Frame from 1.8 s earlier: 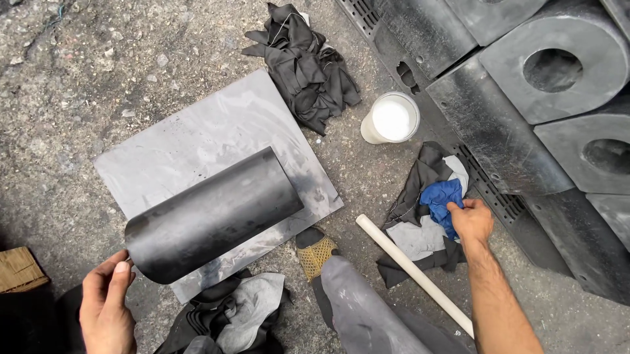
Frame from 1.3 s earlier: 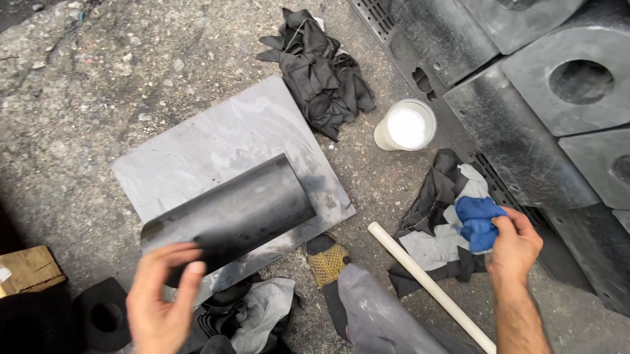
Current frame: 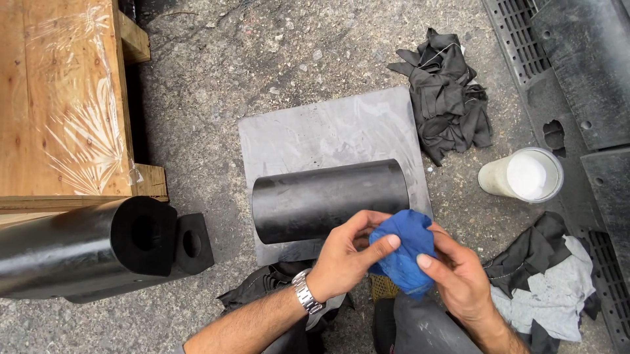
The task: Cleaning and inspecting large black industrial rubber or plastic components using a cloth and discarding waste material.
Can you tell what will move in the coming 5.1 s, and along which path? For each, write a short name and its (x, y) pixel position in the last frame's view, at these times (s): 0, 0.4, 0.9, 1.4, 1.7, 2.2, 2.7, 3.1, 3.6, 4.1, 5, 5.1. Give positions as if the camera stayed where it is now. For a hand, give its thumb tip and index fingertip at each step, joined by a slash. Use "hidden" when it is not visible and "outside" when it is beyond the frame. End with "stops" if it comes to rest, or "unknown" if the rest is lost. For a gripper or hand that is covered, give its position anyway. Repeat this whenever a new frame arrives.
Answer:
black D-shaped rubber fender: (330, 201) (330, 201) (330, 201) (321, 202) (320, 201) (352, 194) (359, 195) (365, 192) (362, 199) (365, 195) (364, 193) (372, 193)
blue cloth: (405, 251) (415, 238) (539, 167) (517, 166) (554, 169) (446, 194) (346, 182) (324, 198) (315, 196) (305, 194) (343, 200) (320, 208)
left hand: (393, 240)/(391, 218) (398, 247)/(396, 223) (264, 193)/(260, 188) (245, 187)/(252, 197) (249, 188)/(258, 193) (272, 197)/(276, 200) (266, 206)/(293, 204) (255, 210)/(291, 211) (257, 213)/(291, 215) (265, 208)/(292, 209) (266, 210)/(294, 215) (269, 210)/(297, 214)
right hand: (430, 259)/(414, 230) (432, 231)/(414, 217) (543, 179)/(548, 154) (524, 182)/(525, 158) (545, 174)/(555, 153) (453, 207)/(447, 175) (350, 185)/(353, 159) (326, 212)/(314, 193) (330, 170)/(335, 164) (310, 209)/(300, 189) (340, 159)/(353, 141) (303, 165)/(316, 157)

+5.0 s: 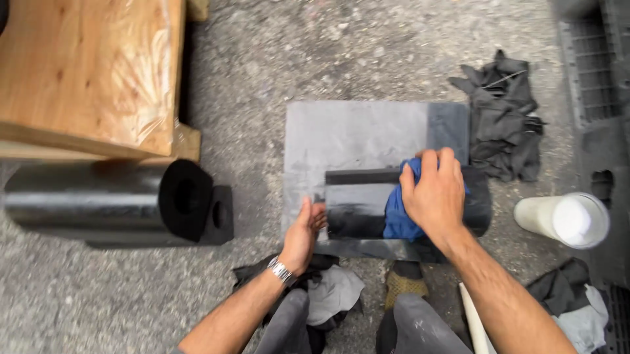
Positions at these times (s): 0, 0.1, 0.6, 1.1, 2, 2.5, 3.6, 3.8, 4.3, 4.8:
black D-shaped rubber fender: (404, 204) (412, 205) (414, 205) (408, 209) (399, 232) (396, 241) (393, 234) (392, 229) (393, 226) (397, 213)
blue cloth: (402, 208) (373, 211) (418, 193) (459, 170) (330, 176) (319, 202) (453, 216) (379, 242) (425, 246) (441, 197)
left hand: (305, 200)/(329, 210) (308, 201)/(332, 210) (312, 204)/(342, 212) (326, 197)/(345, 197) (343, 251)/(340, 221) (339, 258)/(331, 225) (339, 238)/(335, 222) (337, 232)/(334, 217) (338, 231)/(334, 216) (345, 198)/(340, 197)
right hand: (401, 166)/(418, 150) (358, 164)/(371, 158) (411, 180)/(407, 163) (459, 162)/(453, 161) (329, 197)/(323, 175) (329, 226)/(304, 201) (428, 233)/(414, 206) (374, 277)/(351, 253) (412, 275)/(389, 252) (417, 212)/(411, 189)

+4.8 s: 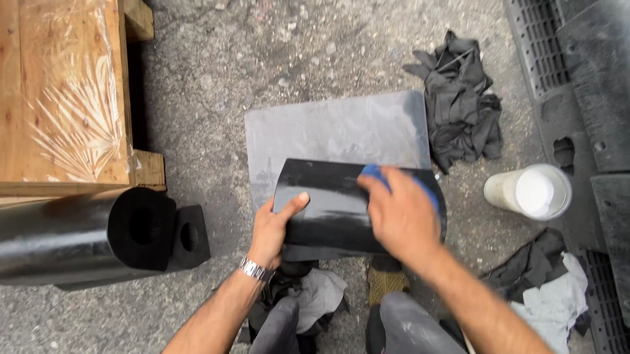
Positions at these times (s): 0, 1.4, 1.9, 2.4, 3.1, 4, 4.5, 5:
black D-shaped rubber fender: (358, 205) (361, 187) (352, 178) (344, 171) (341, 193) (338, 196) (329, 192) (318, 218)
blue cloth: (394, 183) (335, 210) (304, 199) (319, 178) (375, 136) (407, 146) (378, 119) (403, 197)
left hand: (302, 198)/(301, 197) (278, 190)/(288, 206) (260, 195)/(288, 193) (253, 200)/(287, 196) (265, 210)/(287, 209) (265, 206)/(290, 205) (256, 202)/(284, 206) (240, 214)/(258, 215)
right hand: (373, 201)/(365, 179) (318, 224)/(296, 212) (290, 220)/(296, 199) (307, 192)/(316, 178) (368, 152)/(366, 137) (399, 170)/(399, 144) (373, 144)/(367, 119) (405, 193)/(394, 176)

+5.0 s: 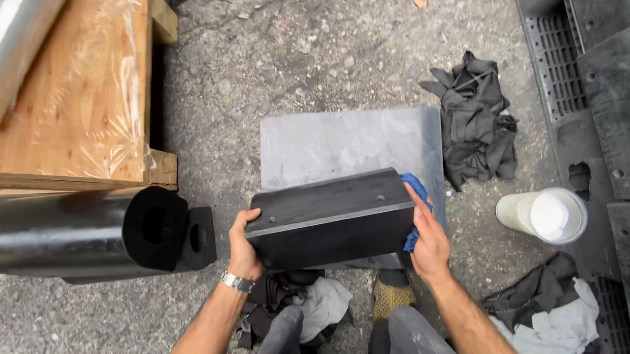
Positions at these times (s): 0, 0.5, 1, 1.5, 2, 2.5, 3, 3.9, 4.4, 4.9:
black D-shaped rubber fender: (331, 219) (329, 215) (326, 204) (343, 201) (333, 214) (330, 218) (321, 210) (331, 215) stops
blue cloth: (416, 205) (413, 194) (416, 207) (467, 217) (303, 142) (304, 149) (369, 175) (373, 162) (347, 167) (411, 171)
left hand: (255, 210)/(271, 212) (252, 201)/(267, 204) (249, 200)/(264, 189) (369, 266)/(354, 212) (351, 279)/(258, 184) (351, 279)/(255, 185) (347, 281)/(243, 185) (351, 284)/(254, 192) (347, 282)/(250, 196) (352, 284)/(256, 205)
right hand: (419, 201)/(408, 183) (414, 208)/(403, 195) (431, 182)/(416, 170) (453, 208)/(487, 175) (290, 149)/(318, 135) (294, 139)/(322, 135) (359, 161)/(378, 156) (364, 153)/(385, 153) (333, 153)/(357, 160) (411, 155)/(430, 162)

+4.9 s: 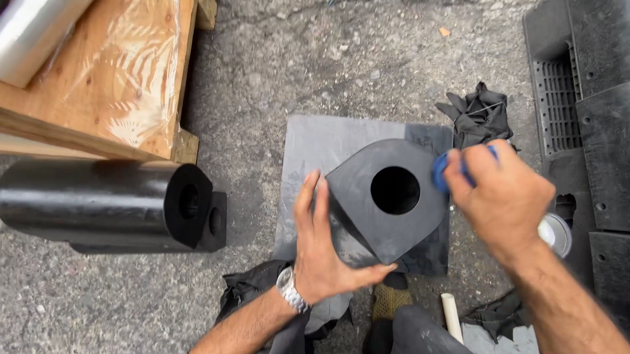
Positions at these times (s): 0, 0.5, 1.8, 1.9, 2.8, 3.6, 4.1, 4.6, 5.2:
black D-shaped rubber fender: (388, 201) (341, 196) (392, 212) (393, 214) (390, 219) (383, 236) (383, 226) (386, 225) (391, 231)
blue cloth: (449, 171) (397, 244) (463, 264) (464, 263) (368, 205) (429, 208) (459, 213) (459, 212) (474, 242)
left hand: (391, 265)/(321, 182) (381, 244)/(366, 207) (325, 199)/(326, 205) (335, 191)/(332, 197) (343, 254)/(329, 218) (351, 274)/(319, 230) (359, 258)/(352, 225) (388, 256)/(396, 228) (328, 230)/(314, 219)
right hand: (451, 157)/(467, 165) (394, 217)/(390, 213) (469, 226)/(453, 219) (461, 223)/(446, 219) (352, 233)/(351, 207) (422, 232)/(418, 212) (448, 227)/(445, 211) (449, 226)/(446, 212) (476, 239)/(481, 235)

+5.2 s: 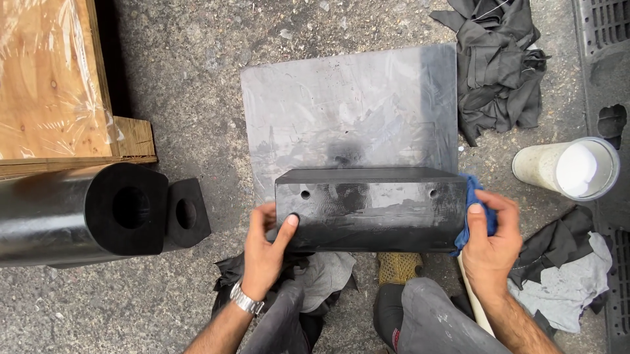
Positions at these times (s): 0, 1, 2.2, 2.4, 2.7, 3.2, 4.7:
black D-shaped rubber fender: (370, 210) (372, 214) (372, 210) (372, 207) (371, 206) (377, 204) (379, 189)
blue cloth: (476, 210) (472, 232) (476, 218) (471, 235) (473, 250) (470, 245) (488, 228)
left hand: (294, 221)/(280, 207) (311, 242)/(303, 223) (296, 223)/(300, 209) (292, 227)/(298, 209) (291, 227)/(296, 213) (292, 225)/(292, 209) (274, 196)/(288, 206)
right hand: (479, 208)/(487, 200) (458, 238)/(471, 213) (472, 207)/(471, 203) (469, 217)/(471, 218) (475, 245)/(482, 232) (444, 245)/(448, 213) (482, 190)/(475, 182)

